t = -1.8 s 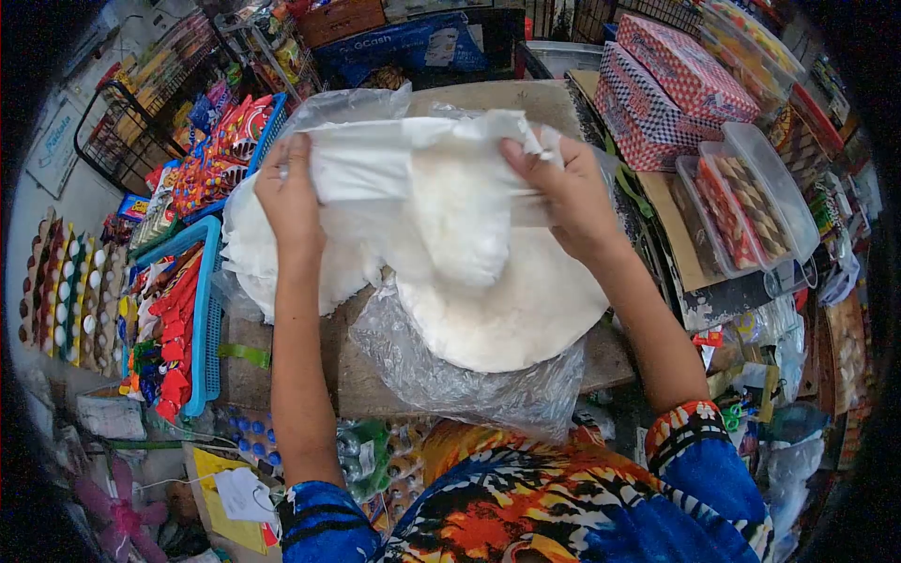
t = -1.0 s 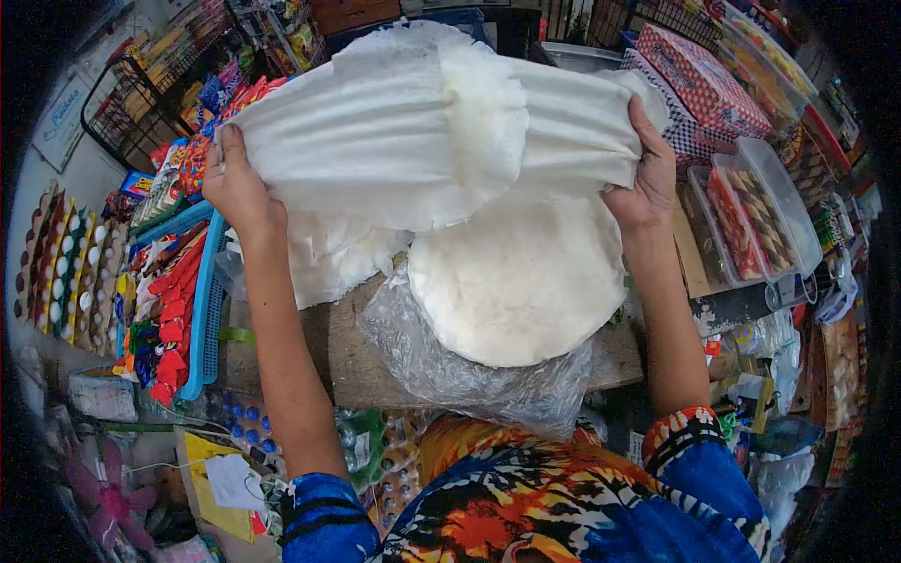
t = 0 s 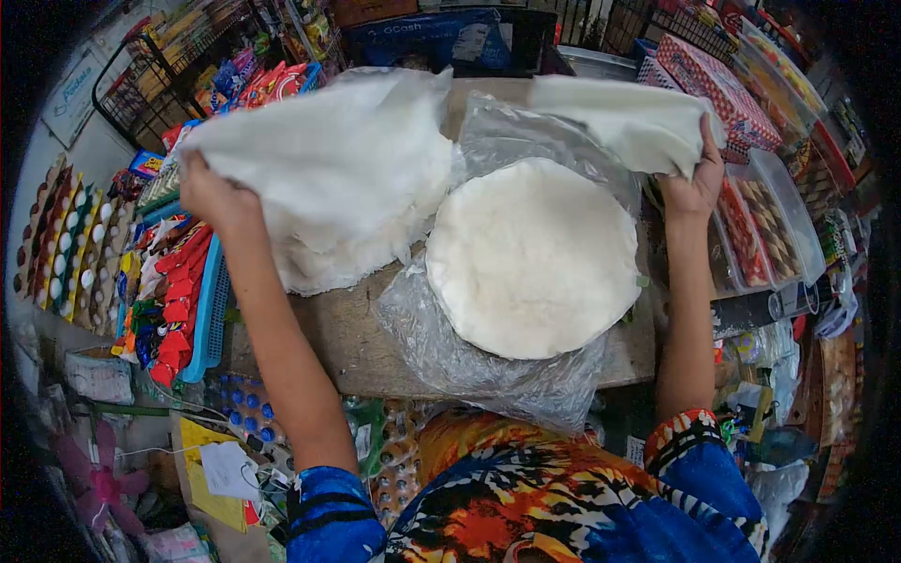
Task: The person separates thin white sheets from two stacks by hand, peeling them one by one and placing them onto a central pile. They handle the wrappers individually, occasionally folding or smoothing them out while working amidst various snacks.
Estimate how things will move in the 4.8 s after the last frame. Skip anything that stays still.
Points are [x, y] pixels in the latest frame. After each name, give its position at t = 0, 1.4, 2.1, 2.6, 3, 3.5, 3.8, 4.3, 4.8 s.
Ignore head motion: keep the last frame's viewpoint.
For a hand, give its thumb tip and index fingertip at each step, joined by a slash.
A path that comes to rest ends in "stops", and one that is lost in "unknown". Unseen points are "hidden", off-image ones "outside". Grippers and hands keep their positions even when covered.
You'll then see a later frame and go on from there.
thin white wrapper sheet: [331, 152] [262, 503] [323, 219] hidden hidden hidden hidden hidden hidden
thin white wrapper sheet: [631, 120] [523, 326] [380, 345] [335, 208] [365, 197] [376, 207] stops
left hand: [194, 143]/[196, 132] [192, 512]/[166, 470] [295, 123]/[285, 109] [276, 155]/[269, 141] [293, 131]/[279, 107] [627, 272]/[607, 269] [640, 288]/[615, 284] [625, 283]/[605, 289] [608, 269]/[596, 279]
right hand: [705, 120]/[687, 103] [573, 307]/[531, 283] [326, 259]/[328, 216] [369, 140]/[364, 118] [626, 211]/[631, 199] [651, 273]/[651, 277] [649, 260]/[645, 271] [648, 269]/[652, 282] [625, 277]/[644, 250]

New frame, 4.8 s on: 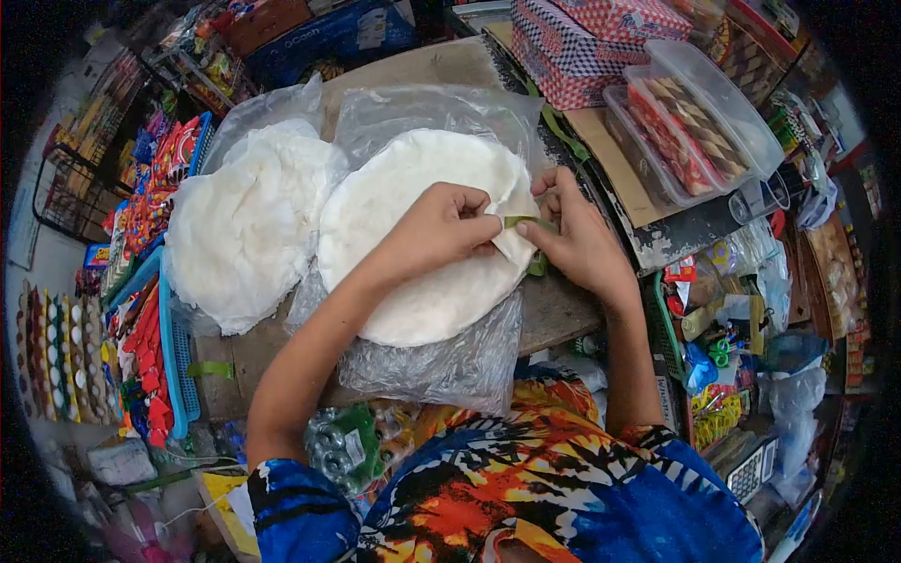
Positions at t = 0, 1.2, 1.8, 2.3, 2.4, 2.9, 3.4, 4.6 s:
small stack of round white wrappers: [425, 239] [353, 258] [259, 296] [78, 302] [140, 271] [403, 205] [425, 200] [413, 210]
left hand: [495, 225]/[487, 239] [313, 254]/[320, 205] [204, 296]/[191, 235] [73, 301]/[63, 238] [121, 256]/[105, 178] [461, 221]/[460, 178] [476, 257]/[459, 246] [417, 202]/[400, 163]
right hand: [527, 225]/[544, 190] [401, 244]/[401, 213] [407, 261]/[399, 184] [437, 207]/[430, 155] [416, 241]/[391, 193] [514, 195]/[502, 185] [493, 232]/[499, 238] [442, 172]/[457, 162]

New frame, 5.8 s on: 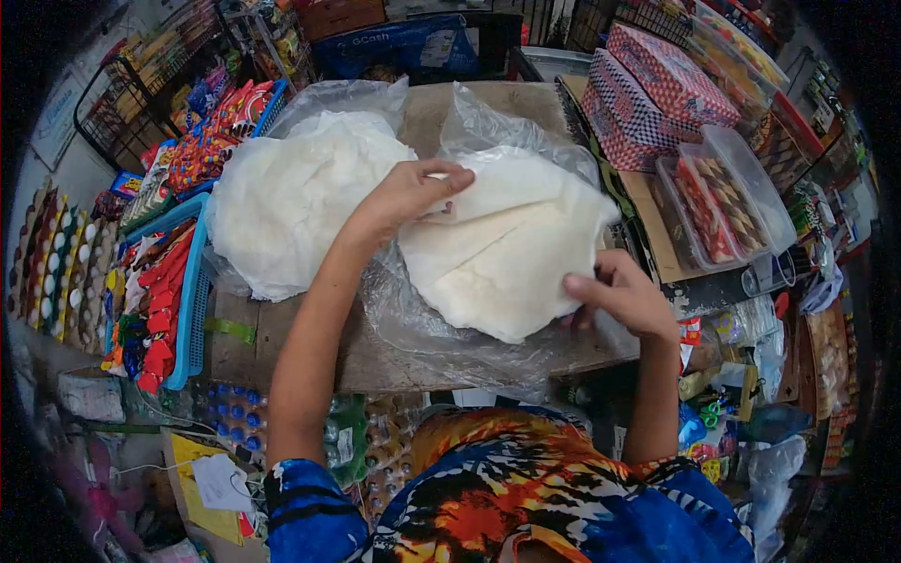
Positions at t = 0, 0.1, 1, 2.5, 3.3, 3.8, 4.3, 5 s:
thin white wrapper sheet: [507, 239] [506, 228] [520, 219] [306, 201] stops
thin white wrapper sheet: hidden hidden hidden hidden [546, 179] [546, 173] [546, 139] [539, 165]
small stack of round white wrappers: [507, 246] [507, 235] [517, 248] [531, 207] [548, 210] [547, 211] [551, 186] [552, 191]
left hand: [467, 176]/[459, 171] [481, 201]/[470, 193] [477, 137]/[470, 123] [551, 168]/[541, 180] [536, 159]/[516, 148] [540, 150]/[530, 130] [483, 119]/[480, 120] [551, 118]/[552, 126]
right hand: [573, 261]/[563, 274] [602, 231]/[586, 260] [576, 192]/[589, 179] [569, 170]/[580, 159] [582, 159]/[597, 165] [584, 147]/[591, 122] [626, 124]/[623, 133] [602, 143]/[600, 120]

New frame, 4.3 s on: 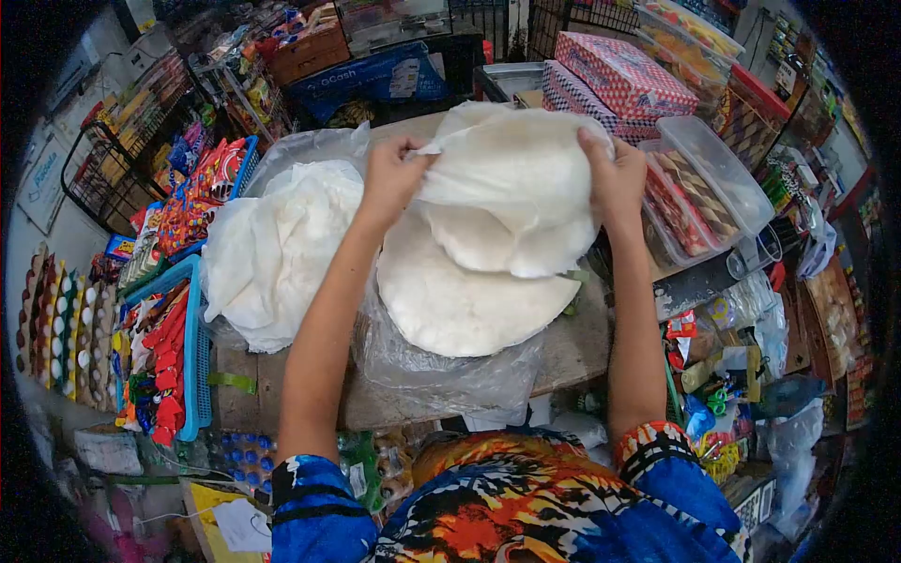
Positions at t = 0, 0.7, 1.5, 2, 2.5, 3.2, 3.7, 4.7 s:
thin white wrapper sheet: [500, 166] [494, 194] [394, 146] [287, 138] [202, 189] [287, 258] stops
small stack of round white wrappers: [512, 211] [510, 218] [508, 185] [505, 162] [564, 182] [519, 200] [457, 212] [449, 206]
left hand: [437, 156]/[435, 158] [495, 148]/[501, 154] [343, 101]/[337, 112] [207, 113]/[200, 119] [156, 125]/[166, 118] [435, 176]/[435, 101] [414, 186]/[406, 166] [502, 259]/[486, 244]
right hand: [577, 136]/[577, 144] [552, 161]/[548, 138] [574, 137]/[573, 140] [593, 127]/[589, 129] [590, 129]/[583, 125] [569, 160]/[542, 148] [535, 181]/[534, 159] [531, 216]/[508, 169]

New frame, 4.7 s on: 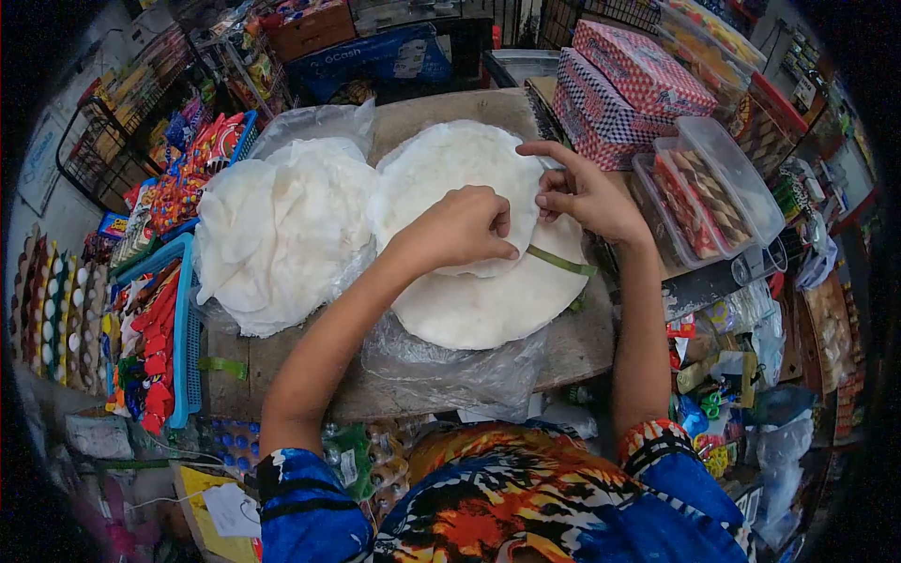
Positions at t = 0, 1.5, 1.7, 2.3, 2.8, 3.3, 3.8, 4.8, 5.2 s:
left hand: [511, 249]/[494, 232] [500, 201]/[485, 201] [505, 203]/[489, 200] [501, 203]/[504, 204] [506, 205]/[519, 188] [507, 205]/[512, 184] [508, 199]/[501, 182] [495, 226]/[496, 183] [492, 223]/[495, 182]
right hand: [542, 206]/[521, 156] [530, 188]/[517, 159] [516, 212]/[504, 166] [518, 217]/[503, 157] [527, 204]/[516, 149] [530, 201]/[519, 145] [527, 201]/[513, 150] [526, 202]/[508, 158] [528, 203]/[507, 162]

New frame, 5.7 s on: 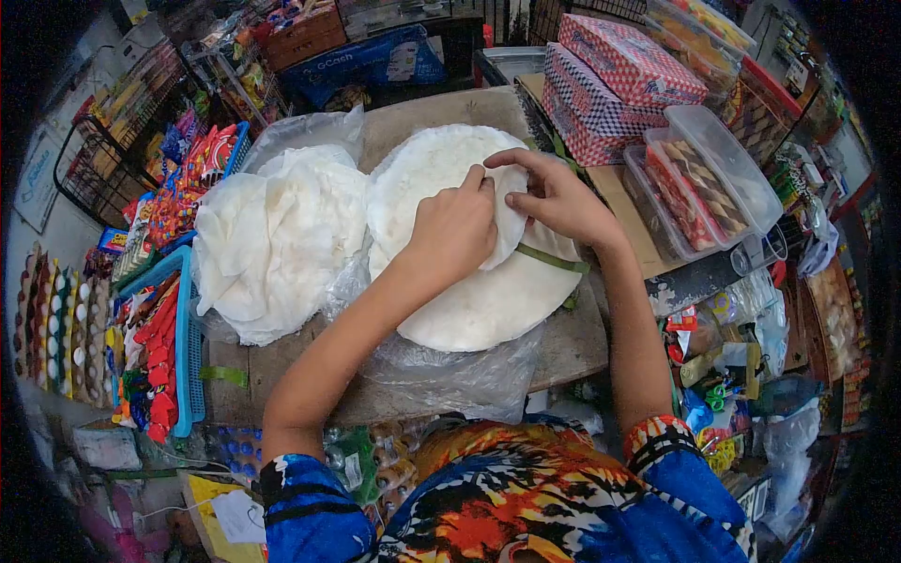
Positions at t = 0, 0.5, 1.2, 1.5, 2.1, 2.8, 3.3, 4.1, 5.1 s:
left hand: [483, 220]/[484, 185] [485, 224]/[484, 191] [485, 223]/[482, 191] [482, 223]/[491, 187] [427, 187]/[442, 162] [490, 195]/[482, 187] [485, 204]/[483, 194] stops
right hand: [516, 204]/[493, 166] [518, 204]/[492, 168] [515, 208]/[489, 169] [513, 208]/[496, 165] [513, 203]/[501, 141] [501, 190]/[491, 154] [498, 198]/[484, 171] [499, 199]/[489, 177] [499, 200]/[488, 179]

